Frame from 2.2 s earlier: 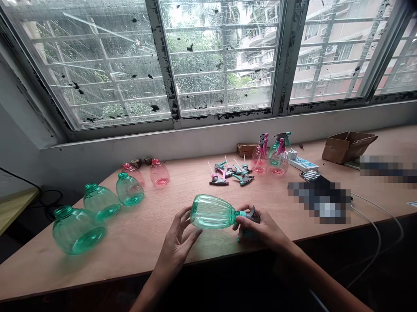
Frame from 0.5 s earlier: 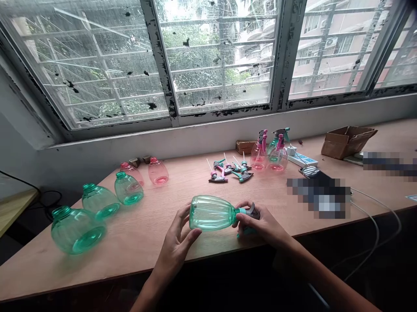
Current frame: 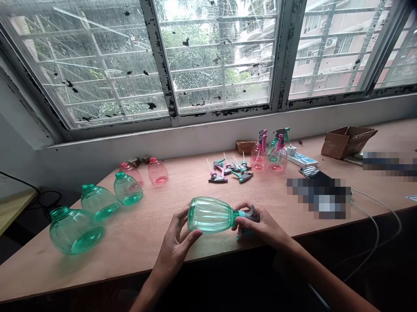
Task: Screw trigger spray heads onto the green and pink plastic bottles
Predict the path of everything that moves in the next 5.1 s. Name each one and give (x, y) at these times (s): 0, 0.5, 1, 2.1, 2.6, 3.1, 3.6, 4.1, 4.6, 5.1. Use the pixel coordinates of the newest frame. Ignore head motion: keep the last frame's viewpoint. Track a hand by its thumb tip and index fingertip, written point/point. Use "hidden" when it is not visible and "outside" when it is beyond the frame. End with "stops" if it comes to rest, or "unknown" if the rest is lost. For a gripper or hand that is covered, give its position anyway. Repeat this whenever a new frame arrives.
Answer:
green bottle with trigger spray head: (216, 215) (217, 213) (217, 213) (225, 218) (207, 243) (181, 225) (243, 169) (267, 164) stops
green plastic bottle: (76, 231) (76, 231) (76, 231) (76, 231) (76, 231) (76, 231) (76, 231) (76, 231) (76, 231) (139, 220)
left hand: (199, 227)/(193, 208) (200, 227)/(195, 206) (199, 227)/(188, 201) (196, 238)/(192, 222) (184, 251)/(184, 215) (148, 237)/(180, 211) (212, 248)/(198, 211) (212, 252)/(208, 220) (67, 213)/(36, 207) (150, 219)/(132, 202)
right hand: (236, 219)/(236, 214) (236, 217)/(237, 213) (236, 216)/(236, 212) (243, 214)/(246, 220) (233, 258)/(234, 242) (263, 294)/(218, 222) (238, 174)/(245, 162) (258, 165)/(276, 158) (251, 202)/(256, 194) (242, 206)/(241, 194)

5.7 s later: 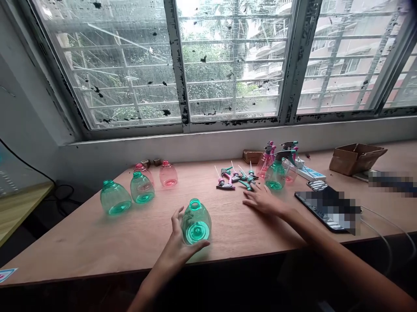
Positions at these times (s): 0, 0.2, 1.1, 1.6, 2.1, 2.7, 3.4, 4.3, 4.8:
green plastic bottle: (196, 223) (196, 222) (202, 219) (225, 227) (223, 229) (225, 230) stops
teal and grey trigger spray head: (250, 185) (254, 201) (282, 213) (269, 211) (266, 221) (267, 224) stops
left hand: (206, 239)/(185, 208) (207, 240)/(187, 214) (200, 227)/(189, 210) (216, 233)/(210, 211) (217, 244)/(209, 211) (216, 240)/(205, 210) (221, 253)/(204, 209) (219, 251)/(208, 210) (220, 257)/(207, 210)
right hand: (242, 202)/(242, 192) (250, 226)/(247, 211) (302, 201)/(264, 207) (262, 211)/(251, 217) (249, 229)/(254, 230) (250, 229)/(253, 229) (251, 234)/(250, 229) (250, 231)/(249, 226) (252, 230)/(252, 229)

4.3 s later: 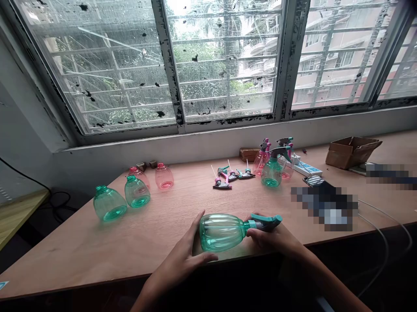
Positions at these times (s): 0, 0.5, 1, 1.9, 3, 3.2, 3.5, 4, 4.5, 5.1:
left hand: (215, 253)/(204, 212) (216, 260)/(202, 212) (217, 265)/(201, 210) (217, 259)/(202, 212) (212, 253)/(203, 214) (215, 256)/(204, 212) (208, 241)/(201, 212) (213, 255)/(203, 212) (215, 261)/(203, 212) (212, 249)/(202, 211)

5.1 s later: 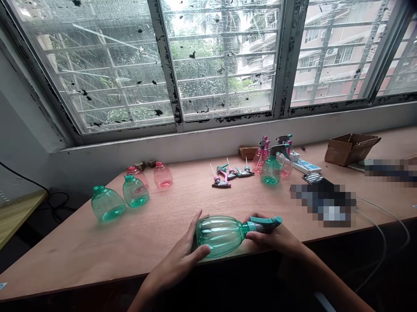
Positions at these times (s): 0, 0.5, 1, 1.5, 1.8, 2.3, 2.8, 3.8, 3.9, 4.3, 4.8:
left hand: (211, 248)/(201, 210) (210, 245)/(200, 210) (210, 246)/(201, 212) (210, 247)/(201, 212) (215, 260)/(202, 211) (215, 260)/(202, 210) (215, 258)/(203, 211) (214, 256)/(203, 212) (215, 260)/(202, 211) (214, 255)/(202, 211) (213, 253)/(202, 211)

